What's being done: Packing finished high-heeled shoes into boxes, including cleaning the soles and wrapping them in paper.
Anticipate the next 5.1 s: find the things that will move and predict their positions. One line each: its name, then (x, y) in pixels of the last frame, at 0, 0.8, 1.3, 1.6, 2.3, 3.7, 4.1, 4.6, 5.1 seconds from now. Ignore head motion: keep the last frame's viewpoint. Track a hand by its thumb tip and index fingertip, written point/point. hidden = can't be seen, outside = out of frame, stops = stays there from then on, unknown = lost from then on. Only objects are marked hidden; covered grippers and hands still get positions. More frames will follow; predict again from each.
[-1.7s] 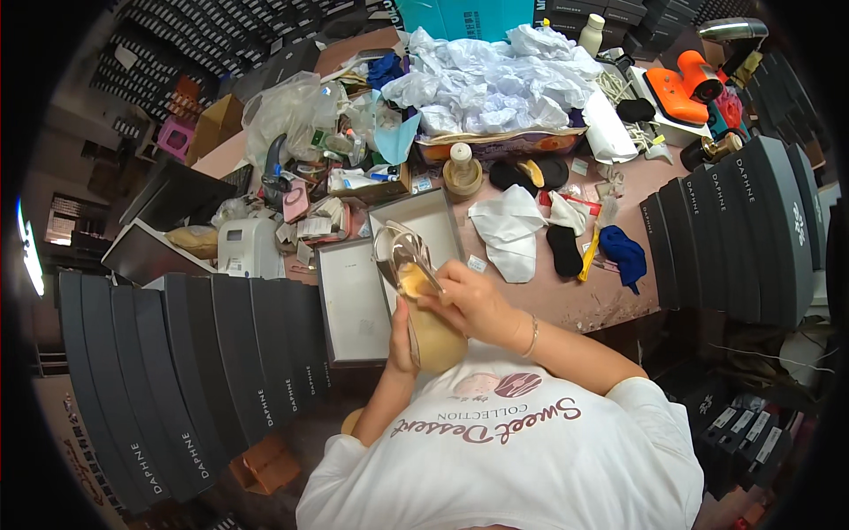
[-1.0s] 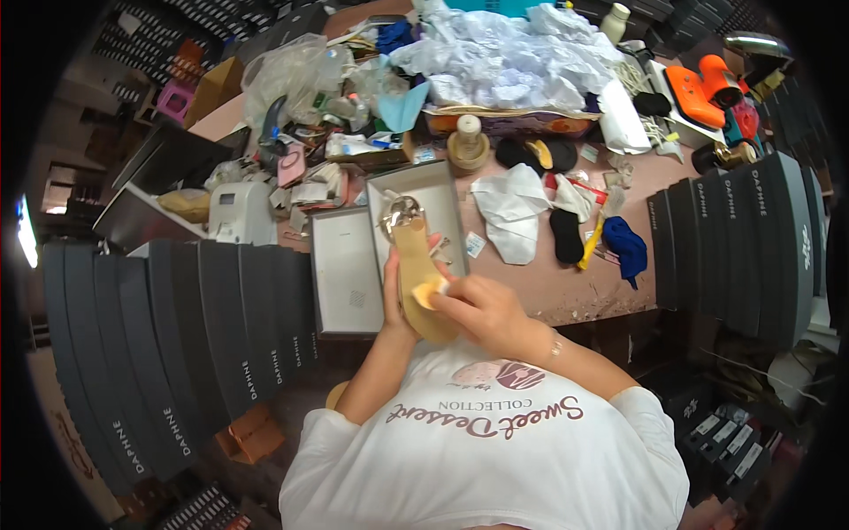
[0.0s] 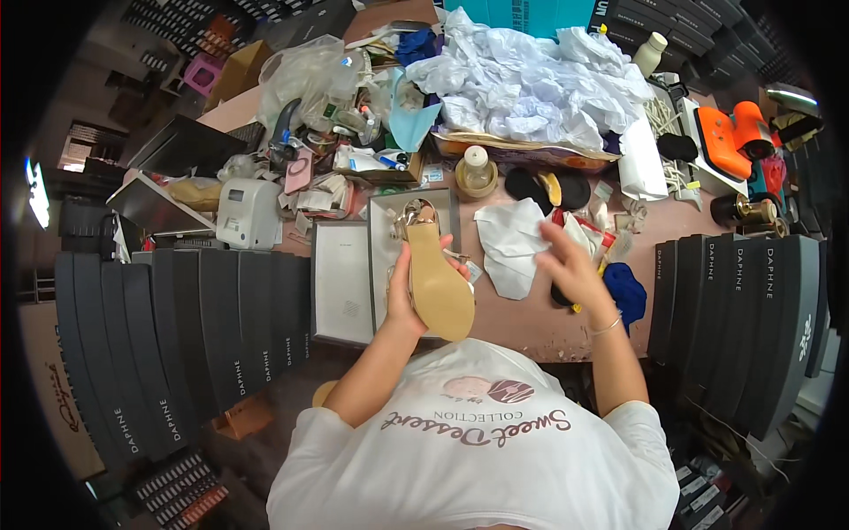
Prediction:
gold high-heeled sandal: (431, 269) (362, 294) (327, 264) (323, 279) stops
gold high-heeled sandal: (458, 257) (458, 257) (458, 257) (458, 257) (458, 257) (458, 257) (458, 257) (423, 262) (397, 264)
white shoe wrapping bag: (511, 245) (511, 245) (519, 242) (518, 274) (531, 375) (528, 434) (394, 315) (365, 294) (352, 288)
left hand: (403, 244)/(449, 238) (343, 305)/(363, 308) (358, 273)/(353, 254) (472, 306)/(450, 251) (485, 368)/(485, 364) (504, 440)/(505, 395) (358, 329)/(364, 310) (356, 340)/(329, 312) (356, 347)/(352, 330)
right hand: (534, 260)/(540, 228) (347, 381)/(359, 354) (544, 246)/(546, 219) (573, 278)/(554, 263) (597, 396)/(607, 385) (543, 454)/(528, 441) (452, 247)/(452, 234) (448, 254)/(462, 241) (412, 302)/(419, 254)

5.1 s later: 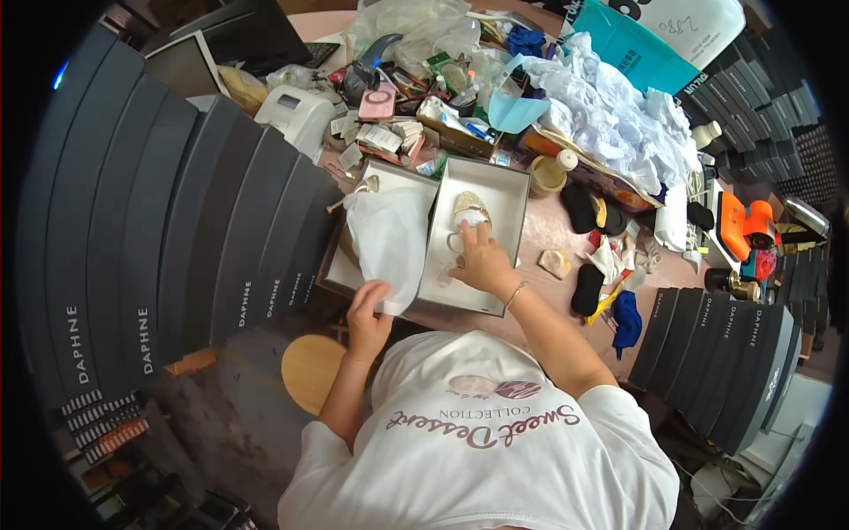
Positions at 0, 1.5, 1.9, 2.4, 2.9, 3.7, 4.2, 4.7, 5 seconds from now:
gold high-heeled sandal: (471, 228) (513, 306) (509, 306) (506, 307) (538, 313) (550, 340) (545, 341) (548, 337) (520, 370)
white shoe wrapping bag: (390, 241) (433, 212) (459, 218) (482, 236) (494, 248) (509, 252) (505, 250) (505, 260) (467, 320)
left hand: (383, 304)/(387, 285) (483, 211)/(496, 196) (522, 282)/(543, 269) (482, 290)/(504, 281) (523, 274)/(533, 266) (538, 346)/(552, 312) (548, 326)/(547, 307) (531, 328)/(553, 292) (513, 369)/(554, 316)
right hand: (450, 273)/(470, 228) (533, 348)/(525, 282) (457, 308)/(457, 291) (492, 276)/(483, 275) (564, 310)/(541, 281) (566, 326)/(545, 306) (566, 322)/(543, 294) (564, 319)/(556, 318) (511, 331)/(489, 346)

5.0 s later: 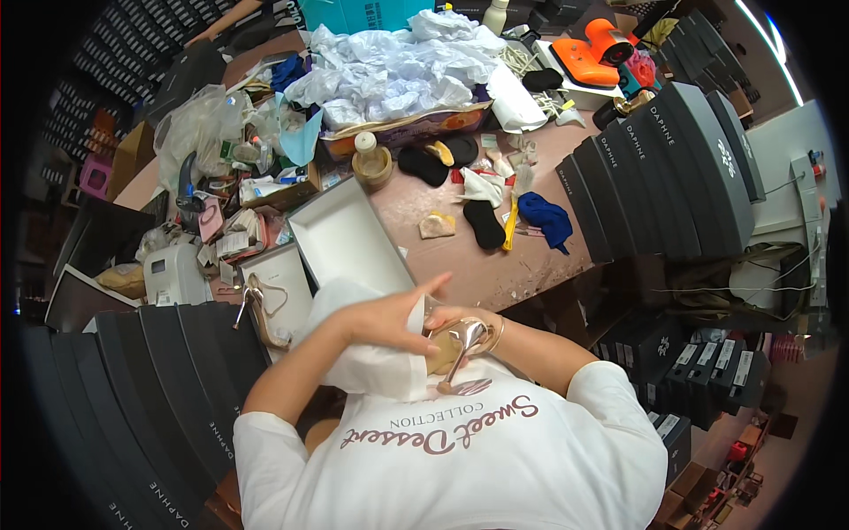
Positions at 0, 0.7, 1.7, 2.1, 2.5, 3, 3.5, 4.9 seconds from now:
gold high-heeled sandal: (447, 347) (386, 285) (375, 312) (371, 310) (376, 311) (372, 316) (378, 320) (396, 280)
white shoe wrapping bag: (365, 342) (383, 325) (370, 354) (372, 358) (370, 363) (375, 372) (378, 376) (340, 209)
beige rubber cleaning block: (436, 225) (436, 225) (428, 226) (430, 224) (379, 303) (403, 305) (386, 309) (431, 224)
yellow oblong sponge: (440, 152) (438, 151) (395, 203) stops
left hand: (432, 354)/(445, 279) (382, 295)/(391, 277) (373, 325)/(381, 302) (372, 330)/(377, 301) (387, 332)/(390, 292) (383, 345)/(383, 307) (393, 347)/(395, 306) (366, 304)/(381, 282)
right hand: (419, 320)/(411, 345) (441, 159)/(446, 155) (439, 237)/(431, 225) (434, 232)/(430, 220) (399, 320)/(374, 304) (428, 316)/(406, 301) (404, 323)/(391, 312) (402, 314)/(374, 269)

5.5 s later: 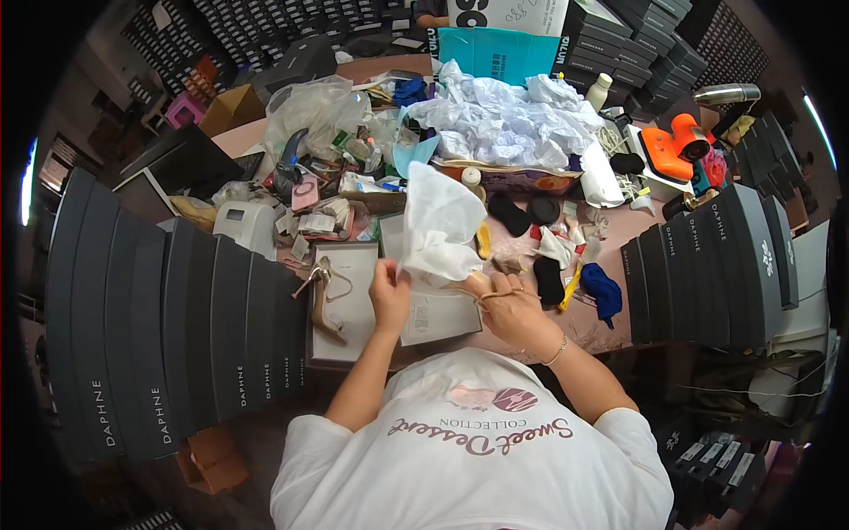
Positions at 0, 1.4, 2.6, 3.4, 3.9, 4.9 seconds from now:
gold high-heeled sandal: (471, 282) (474, 274) hidden (430, 263) hidden hidden
white shoe wrapping bag: (440, 228) (461, 239) (394, 340) (433, 262) (429, 267) (426, 255)
white shoe wrapping bag: hidden hidden hidden hidden (601, 167) (496, 257)
left hand: (408, 273)/(402, 264) (469, 310)/(493, 289) (367, 337)/(386, 329) (442, 277)/(412, 255) (448, 279)/(428, 261) (476, 246)/(480, 243)
right hand: (491, 308)/(477, 280) (473, 276)/(460, 275) (388, 368)/(357, 360) (446, 293)/(457, 269) (566, 201)/(585, 182) (588, 264)/(568, 206)

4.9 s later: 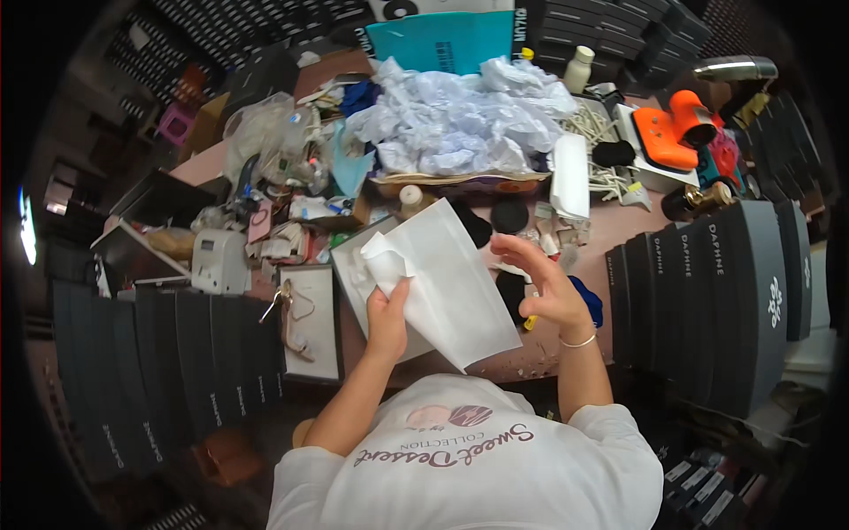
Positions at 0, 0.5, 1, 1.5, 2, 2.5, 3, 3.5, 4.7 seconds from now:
gold high-heeled sandal: (288, 321) (288, 321) (288, 321) (288, 321) (307, 329) (311, 322) (307, 321) (388, 305) (346, 319)
white shoe wrapping bag: (440, 281) (369, 334) (324, 361) (314, 387) (312, 412) (321, 427) (314, 427) (324, 337) (315, 328)
left hand: (405, 280)/(413, 273) (326, 378)/(300, 361) (314, 393)/(318, 390) (302, 426)/(298, 412) (305, 442)/(299, 429) (300, 427)/(298, 415) (287, 412)/(286, 401) (313, 331)/(311, 309) (359, 356)/(366, 354)
right hand: (513, 315)/(502, 235) (365, 363)/(372, 358) (311, 396)/(319, 390) (306, 407)/(304, 401) (312, 316)/(315, 313) (322, 332)/(315, 298) (328, 337)/(316, 310) (419, 342)/(395, 297) (360, 348)/(362, 348)

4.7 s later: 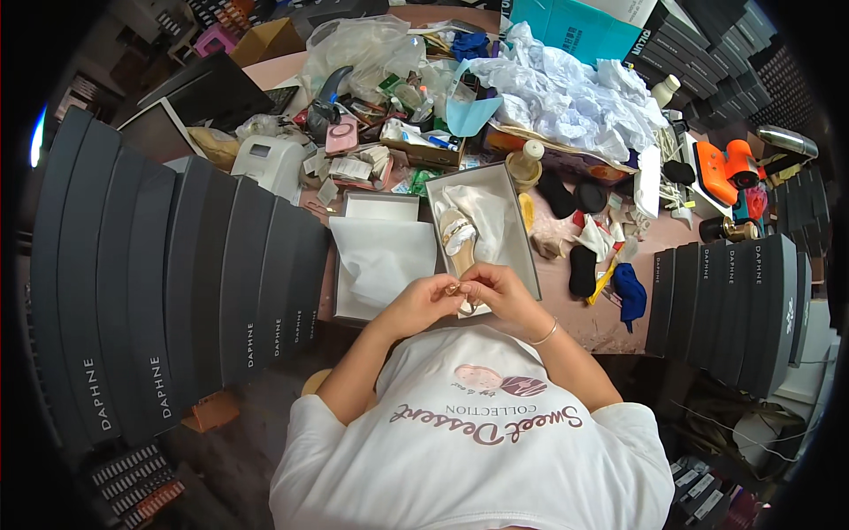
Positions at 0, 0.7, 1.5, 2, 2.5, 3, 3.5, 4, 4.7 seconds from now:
left hand: (463, 296)/(465, 296) (458, 303)/(471, 314) (486, 290)/(494, 300) (482, 294)/(491, 300) (494, 310)/(494, 308) (485, 317)/(491, 307) (481, 311)/(487, 302) (478, 308)/(486, 298) (472, 286)/(476, 274)
right hand: (463, 288)/(460, 289) (472, 313)/(471, 302) (499, 295)/(492, 290) (493, 304)/(495, 293) (503, 299)/(497, 302) (507, 298)/(499, 302) (505, 297)/(498, 299) (488, 317)/(488, 308) (479, 292)/(472, 293)

